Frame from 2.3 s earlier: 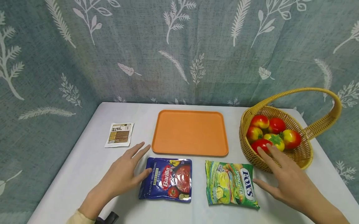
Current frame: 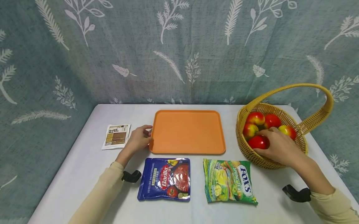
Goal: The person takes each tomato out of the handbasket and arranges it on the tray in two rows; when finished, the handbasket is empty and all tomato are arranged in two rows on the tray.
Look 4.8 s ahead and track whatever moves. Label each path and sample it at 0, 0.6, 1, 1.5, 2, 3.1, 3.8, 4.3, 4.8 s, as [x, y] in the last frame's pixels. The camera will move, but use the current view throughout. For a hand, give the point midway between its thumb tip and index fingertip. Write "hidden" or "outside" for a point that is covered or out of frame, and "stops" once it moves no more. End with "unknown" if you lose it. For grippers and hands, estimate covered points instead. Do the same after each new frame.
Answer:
red tomato: [259, 143] [262, 140] [260, 137] [255, 134] [245, 133] [218, 127] [207, 122] [198, 119] [191, 115]
right hand: [250, 142] [254, 138] [253, 136] [248, 134] [239, 133] [212, 127] [202, 120] [193, 119] [186, 114]

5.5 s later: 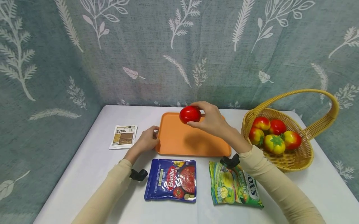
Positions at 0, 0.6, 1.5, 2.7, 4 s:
red tomato: [190, 115] [179, 117] [175, 116] stops
right hand: [184, 115] [173, 116] [170, 116] stops

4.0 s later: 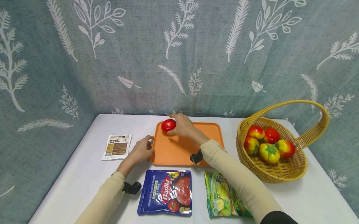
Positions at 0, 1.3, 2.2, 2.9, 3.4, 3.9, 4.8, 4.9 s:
right hand: [163, 124] [174, 134] [191, 142] [208, 147] [223, 150] [237, 152] [253, 149] [255, 149]

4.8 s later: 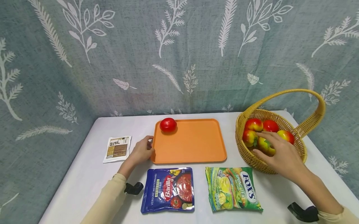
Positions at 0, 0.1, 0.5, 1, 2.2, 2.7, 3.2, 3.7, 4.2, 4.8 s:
yellow tomato with green stem: [266, 145] [268, 144] [269, 144] [269, 144] [265, 146] [267, 146] [270, 145] [271, 142] [259, 142] [235, 143]
right hand: [250, 143] [253, 143] [260, 143] [261, 142] [256, 146] [257, 145] [263, 145] [262, 143] [251, 144] [227, 144]

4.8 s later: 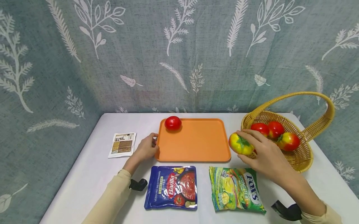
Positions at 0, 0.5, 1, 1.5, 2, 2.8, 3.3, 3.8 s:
yellow tomato with green stem: [242, 144] [230, 143] [219, 142] [210, 141] [200, 140] [184, 142] [179, 141] [172, 142]
right hand: [233, 144] [221, 144] [211, 143] [201, 141] [192, 140] [176, 143] [171, 140] [165, 143]

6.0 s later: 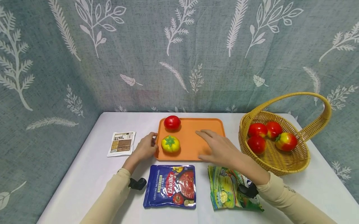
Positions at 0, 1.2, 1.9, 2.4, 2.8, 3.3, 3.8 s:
right hand: [192, 144] [218, 143] [233, 142] [242, 140] [252, 139] [255, 138] [250, 138]

